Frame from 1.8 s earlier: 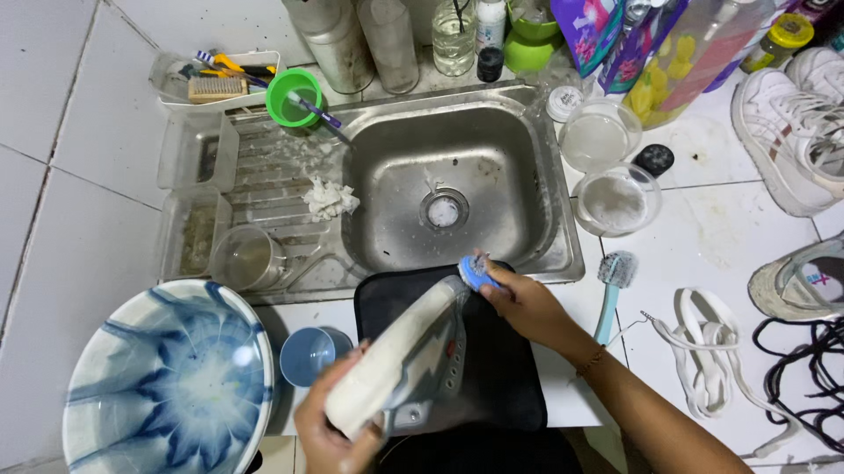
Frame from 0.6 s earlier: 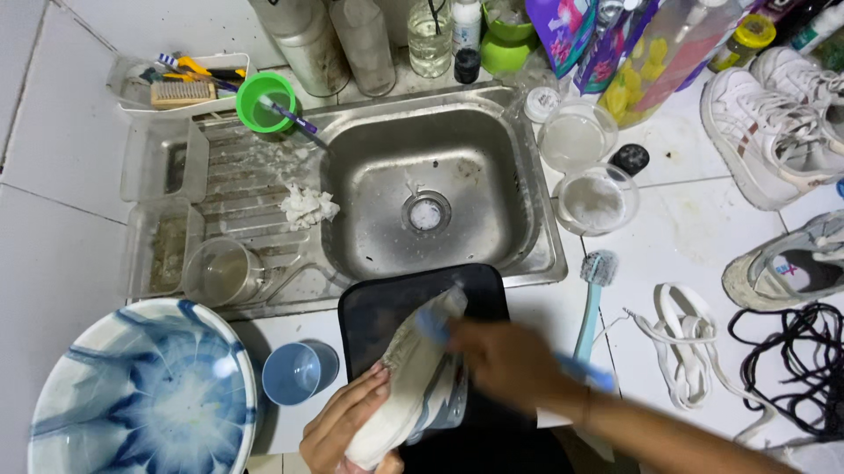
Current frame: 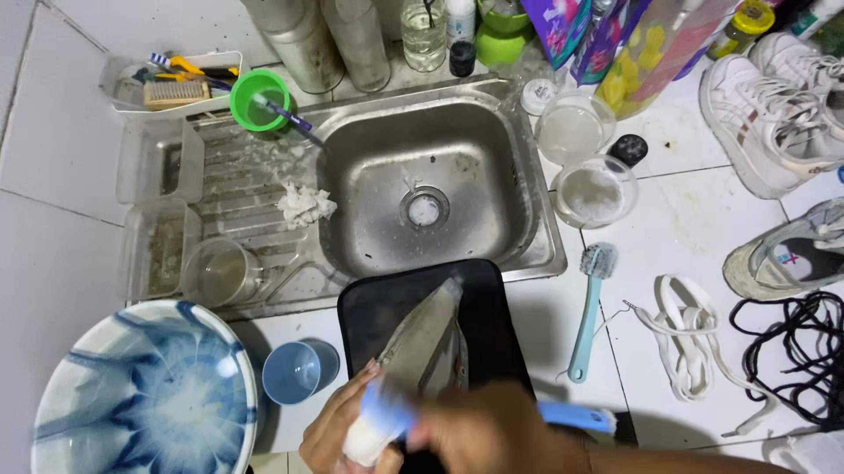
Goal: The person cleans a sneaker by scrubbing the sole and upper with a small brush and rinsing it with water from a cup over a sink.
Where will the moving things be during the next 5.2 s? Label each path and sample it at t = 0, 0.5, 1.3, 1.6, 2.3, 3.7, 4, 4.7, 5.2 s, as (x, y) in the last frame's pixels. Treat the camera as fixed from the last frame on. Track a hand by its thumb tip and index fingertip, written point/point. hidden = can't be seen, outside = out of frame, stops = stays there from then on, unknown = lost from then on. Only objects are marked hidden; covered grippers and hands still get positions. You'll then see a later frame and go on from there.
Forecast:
blue-grey and white sneaker: (411, 369) (399, 369) (394, 347) (410, 343) (385, 338) (375, 257) (354, 259) (339, 242) (344, 214)
blue long-handled brush: (491, 413) (478, 374) (529, 278) (484, 230) (551, 181) (478, 293) (524, 290) (497, 352) (497, 352)
blue plastic cup: (298, 370) (298, 370) (298, 370) (298, 370) (298, 370) (298, 370) (298, 370) (291, 372) (459, 267)
left hand: (364, 431)/(377, 382) (379, 449)/(352, 386) (330, 446)/(322, 429) (361, 360)/(375, 357) (391, 359)/(366, 291) (413, 308)/(360, 278) (374, 273)/(327, 251) (243, 247)/(309, 213) (275, 227)/(313, 188)
right hand: (422, 447)/(420, 440) (450, 403)/(401, 361) (513, 257)/(514, 205) (459, 237)/(472, 247) (476, 194)/(458, 165) (382, 328)/(344, 294) (450, 296)/(437, 248) (340, 382)/(350, 313) (446, 306)/(459, 231)

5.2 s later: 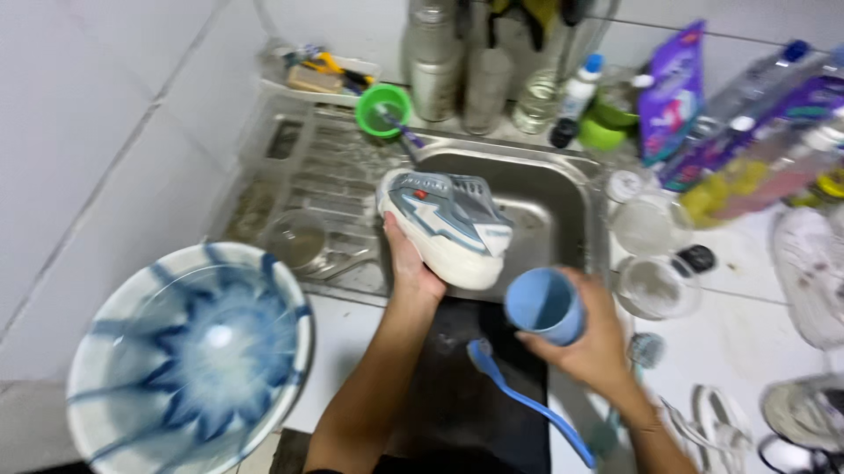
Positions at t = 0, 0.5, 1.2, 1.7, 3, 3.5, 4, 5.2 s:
blue-grey and white sneaker: (446, 226) (526, 235) (524, 227) (530, 250) (512, 222) (506, 229) (490, 237) (484, 232)
blue plastic cup: (545, 305) (631, 237) (606, 230) (436, 171) (401, 196) (545, 153) (606, 112) (555, 226)
left hand: (387, 217)/(424, 196) (483, 217)/(530, 214) (496, 202)/(527, 202) (503, 216)/(500, 222) (470, 237)/(483, 220) (471, 214)/(488, 199) (453, 210)/(493, 231) (496, 228)/(521, 220)
right hand: (523, 336)/(556, 274) (607, 287)/(641, 192) (585, 276)/(607, 194) (452, 217)/(452, 162) (391, 242)/(388, 142) (529, 195)/(551, 113) (581, 158)/(621, 77) (558, 261)/(549, 187)

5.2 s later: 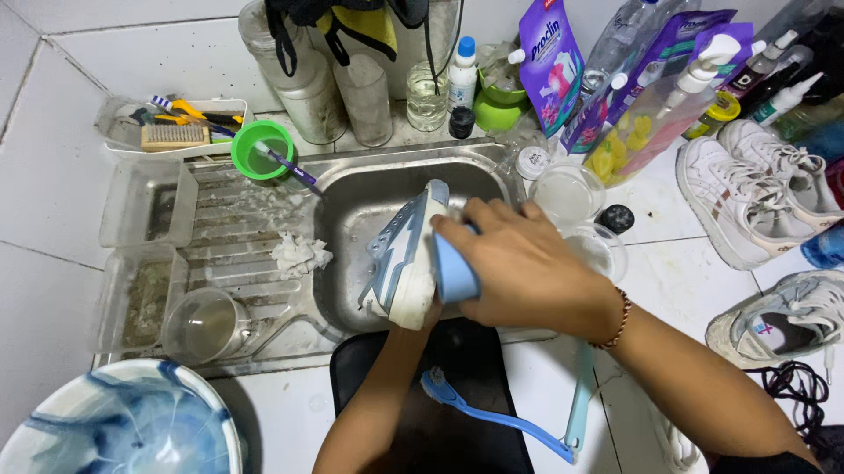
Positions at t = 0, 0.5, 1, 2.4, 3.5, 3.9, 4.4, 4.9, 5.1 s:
blue-grey and white sneaker: (406, 257) (399, 254) (410, 280) (315, 245) (343, 326) (376, 366) (402, 403) (391, 430) (391, 444)
blue long-handled brush: (498, 417) (498, 417) (498, 417) (498, 417) (483, 412) (627, 338) (658, 306) (548, 384) (536, 395)
blue plastic cup: (455, 263) (480, 284) (128, 473) outside stops
left hand: (418, 248)/(439, 234) (390, 232)/(407, 231) (374, 274)/(379, 265) (311, 256)/(347, 243) (310, 311)/(268, 304) (357, 369)/(319, 339) (381, 428)/(350, 387) outside/(350, 430) outside/(363, 463)
right hand: (463, 310)/(435, 226) (462, 316)/(491, 249) outside/(114, 408) (392, 344)/(374, 303) (449, 371)/(463, 379) (579, 275)/(569, 316) (606, 279)/(587, 268) (484, 381)/(472, 342) (461, 396)/(448, 358)

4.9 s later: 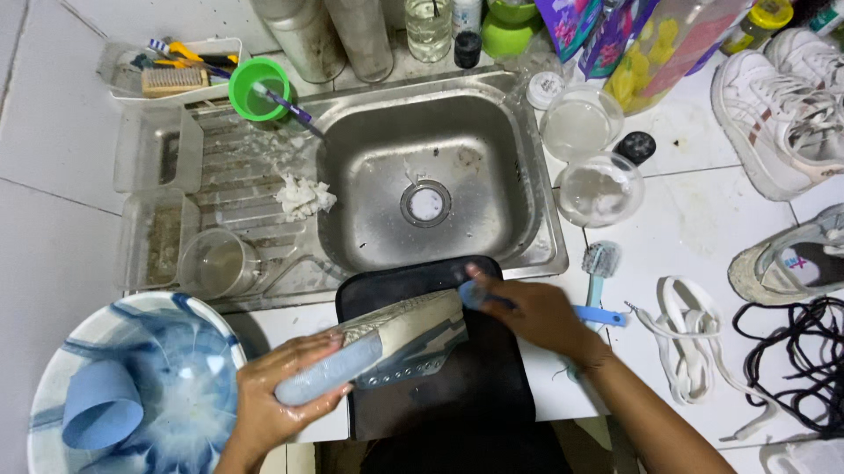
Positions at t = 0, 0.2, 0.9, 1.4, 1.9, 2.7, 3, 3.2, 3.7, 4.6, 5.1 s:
blue-grey and white sneaker: (380, 345) (379, 357) (381, 363) (376, 361) (380, 363) (385, 368) (384, 378) stops
blue long-handled brush: (543, 307) (532, 319) (541, 298) (565, 310) (557, 330) stops
teal scrub brush: (592, 303) (592, 303) (592, 303) (592, 303) (631, 270) (528, 308) (513, 332) (512, 335) (499, 322) (502, 334) (501, 332)
left hand: (352, 391)/(339, 343) (367, 411)/(351, 371) (364, 416)/(346, 381) (349, 407)/(323, 372) (353, 407)/(327, 374) (367, 416)/(344, 386) (385, 432)/(370, 408) (381, 431)/(363, 401) (362, 426)/(370, 405) (388, 424)/(365, 400) (388, 419)/(364, 401)
right hand: (481, 307)/(469, 269) (457, 321)/(446, 287) (474, 304)/(459, 278) (508, 267)/(529, 290) (619, 260)/(664, 230) (455, 293)/(483, 290) (423, 319)/(456, 325) (423, 314)/(458, 331) (409, 308)/(446, 326) (412, 315)/(454, 347) (403, 314)/(446, 337)

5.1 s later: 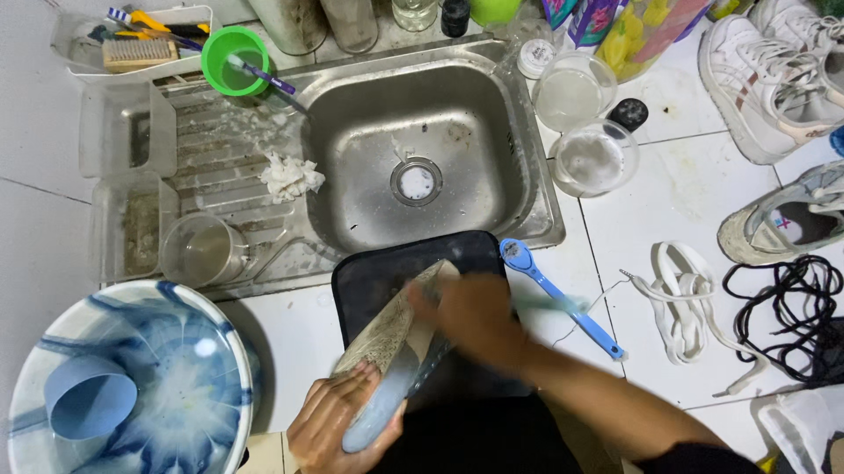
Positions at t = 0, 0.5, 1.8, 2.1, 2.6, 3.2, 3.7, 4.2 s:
blue-grey and white sneaker: (396, 352) (395, 356) (382, 344) (384, 351) (396, 340) (396, 342) (369, 334) (400, 259)
blue long-handled brush: (561, 299) (561, 299) (539, 295) (513, 307) (531, 279) (529, 285) (532, 272) (473, 299)
teal scrub brush: (512, 300) (511, 283) (626, 290) stops
left hand: (403, 394)/(379, 377) (399, 405)/(372, 379) (351, 398)/(326, 374) (367, 404)/(341, 381) (385, 393)/(356, 379) (386, 391)/(359, 368) (320, 393)/(290, 374) (323, 408)/(351, 397)
right hand: (407, 290)/(451, 312) (420, 282)/(453, 283) (474, 284)/(471, 241) (434, 290)/(449, 287) (452, 262)/(459, 232) (445, 280)/(451, 247) (469, 224)/(462, 216) (449, 249)/(451, 211)

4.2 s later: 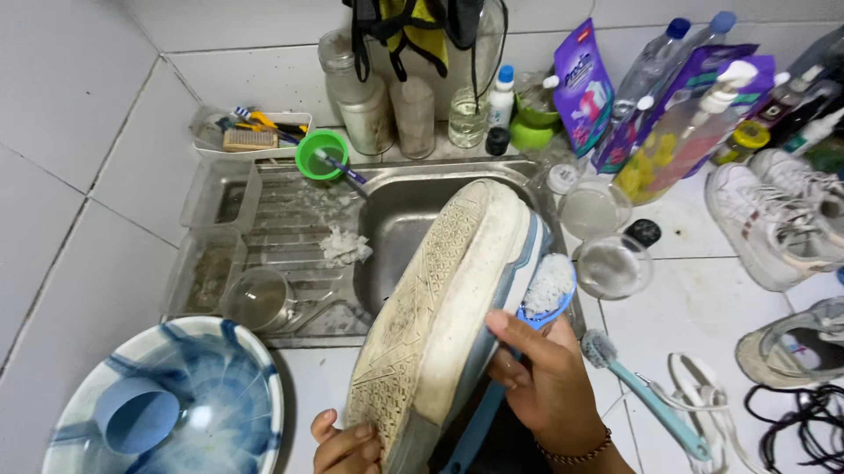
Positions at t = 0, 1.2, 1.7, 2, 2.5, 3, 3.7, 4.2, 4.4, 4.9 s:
blue-grey and white sneaker: (446, 323) (505, 334) (505, 329) (497, 319) (460, 319) (470, 308) (490, 313) (471, 303) (466, 302) (516, 350)
blue long-handled brush: (512, 355) (588, 370) (583, 370) (579, 369) (517, 356) (545, 388) (562, 406) (550, 363) (525, 396) (614, 238)
left hand: (355, 456)/(378, 452) (505, 347)/(447, 227) (496, 342)/(451, 232) (495, 360)/(440, 248) (478, 352)/(445, 296) (417, 310)/(472, 284) (425, 311)/(490, 288) (401, 297)/(465, 286) (394, 286)/(451, 273) (526, 369)/(518, 296)
right hand: (493, 315)/(495, 287) (537, 362)/(542, 322) (529, 370)/(538, 306) (518, 361)/(523, 317) (496, 344)/(510, 291) (487, 352)/(502, 295) (502, 368)/(519, 316) (474, 333)/(508, 291) (461, 378)/(476, 339) (509, 293)/(541, 293)

